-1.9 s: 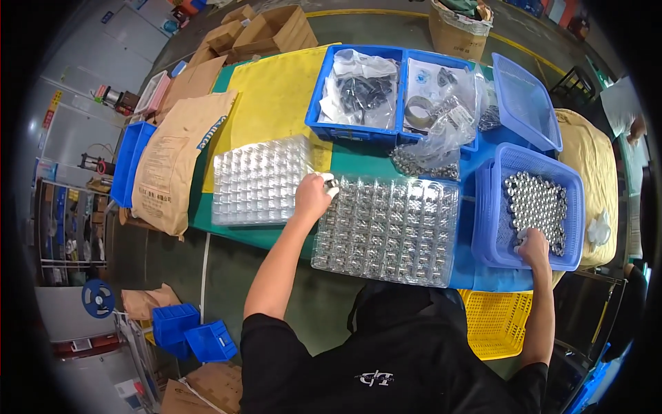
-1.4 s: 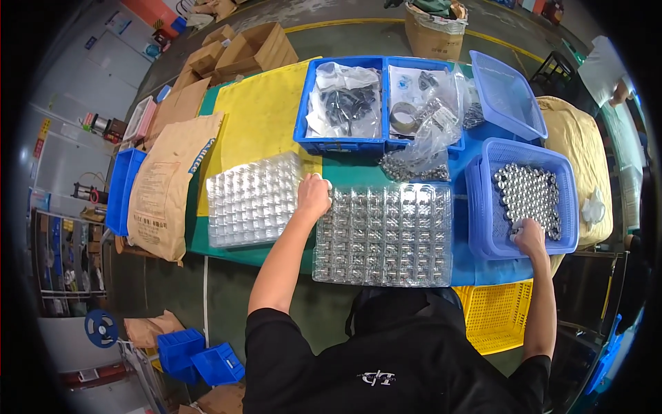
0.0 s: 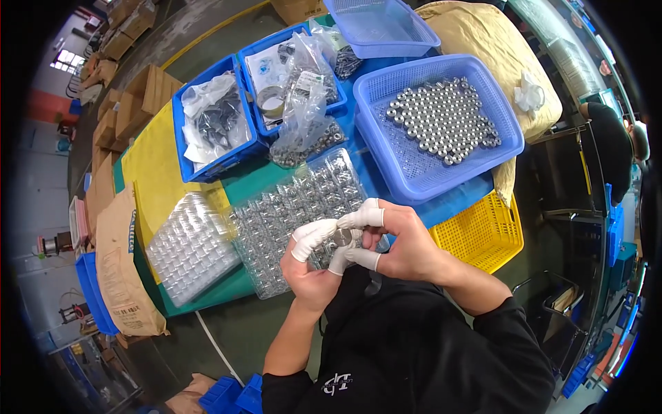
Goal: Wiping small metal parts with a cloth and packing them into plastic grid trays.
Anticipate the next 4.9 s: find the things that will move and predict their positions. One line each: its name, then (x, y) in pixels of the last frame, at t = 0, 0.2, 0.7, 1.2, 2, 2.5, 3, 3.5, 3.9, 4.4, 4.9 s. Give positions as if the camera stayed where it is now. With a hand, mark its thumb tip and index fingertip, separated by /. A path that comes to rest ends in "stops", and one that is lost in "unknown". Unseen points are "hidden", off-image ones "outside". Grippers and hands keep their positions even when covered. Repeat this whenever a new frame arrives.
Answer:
small shiny metal parts: (344, 238) (326, 248) (238, 231) (235, 228) hidden hidden hidden hidden hidden hidden hidden
small shiny metal parts: hidden hidden hidden hidden (421, 149) (418, 154) (414, 154) (417, 155) (385, 215) (254, 251) (245, 236)
left hand: (350, 246)/(331, 227) (344, 245)/(331, 230) (241, 235)/(236, 226) (232, 234)/(234, 223) (255, 254)/(247, 246) (262, 259)/(255, 253) (272, 253)/(265, 246) (356, 222)/(351, 207) (379, 235)/(363, 198) (266, 248)/(257, 241) (249, 243)/(246, 232)
right hand: (348, 255)/(342, 226) (358, 252)/(349, 222) (407, 229)/(404, 208) (435, 174)/(435, 163) (429, 159)/(428, 150) (427, 160)/(424, 151) (417, 161)/(414, 149) (415, 162)/(411, 149) (393, 223)/(378, 208) (395, 230)/(380, 209) (398, 231)/(388, 209)

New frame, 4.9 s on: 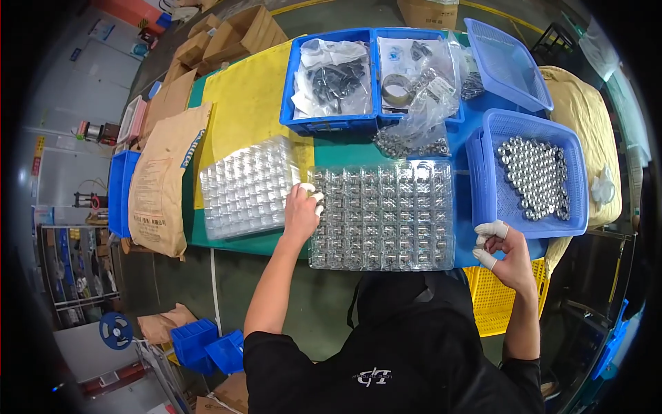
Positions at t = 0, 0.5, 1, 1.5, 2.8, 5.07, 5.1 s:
small shiny metal parts: (486, 244) (445, 246) (398, 251) (308, 217) hidden hidden hidden
small shiny metal parts: hidden hidden hidden (511, 179) (498, 156) (361, 258) (352, 255)
left hand: (317, 208)/(319, 197) (440, 270)/(439, 242) (406, 254)/(405, 238) (315, 221)/(312, 209) (319, 245)/(315, 234) (365, 270)/(360, 248) (356, 267)/(352, 247)
right hand: (477, 255)/(477, 233) (445, 258)/(448, 232) (426, 252)/(430, 226) (511, 188)/(515, 170) (499, 161)/(498, 148) (442, 271)/(443, 237) (443, 272)/(444, 238)

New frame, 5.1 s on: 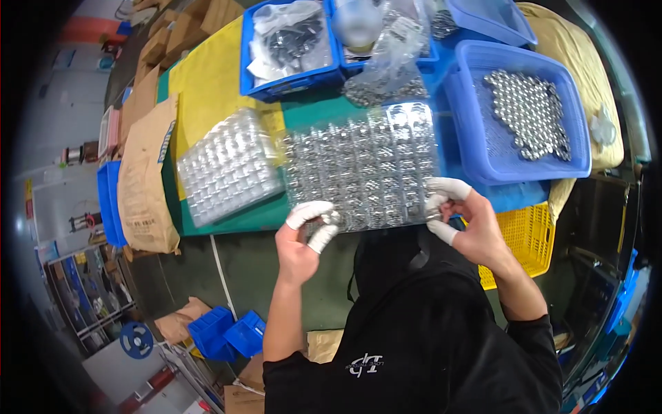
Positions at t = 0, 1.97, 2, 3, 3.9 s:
small shiny metal parts: (329, 217) (392, 235) (390, 234) (343, 220) (298, 212)
left hand: (336, 231)/(327, 209) (411, 249)/(399, 222) (411, 249)/(399, 222) (353, 223)/(333, 212) (301, 219)/(297, 204)
right hand: (432, 226)/(428, 186) (402, 242)/(406, 214) (404, 242)/(405, 217) (430, 203)/(436, 172) (467, 193)/(471, 171)

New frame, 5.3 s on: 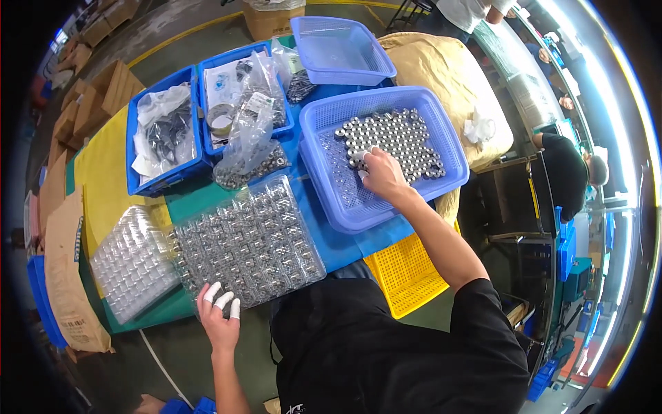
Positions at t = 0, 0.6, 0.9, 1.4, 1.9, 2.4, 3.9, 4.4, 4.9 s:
small shiny metal parts: (361, 166) (361, 165) (361, 168) (360, 170) (375, 163) (303, 284) (284, 284) (177, 244) (184, 234)
right hand: (365, 173)/(359, 157) (364, 171)/(361, 161) (359, 178)/(355, 160) (356, 176)/(358, 165) (364, 167)/(364, 155) (316, 292)/(302, 279) (286, 288)/(275, 262) (294, 273)/(288, 243) (317, 270)/(317, 244)

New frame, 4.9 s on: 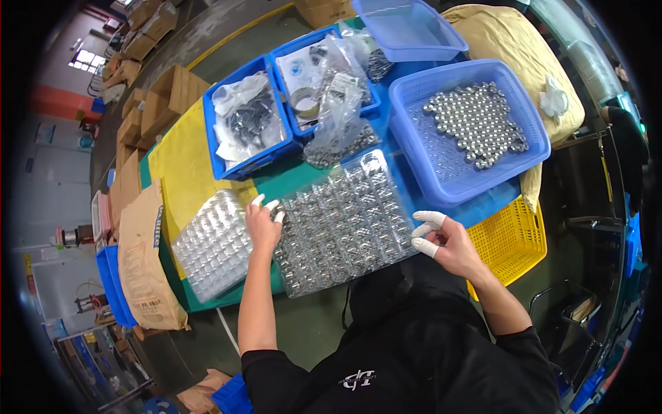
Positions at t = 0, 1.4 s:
left hand: (280, 215)/(275, 203) (323, 260)/(315, 253)
right hand: (416, 244)/(416, 218) (476, 169)/(467, 155)

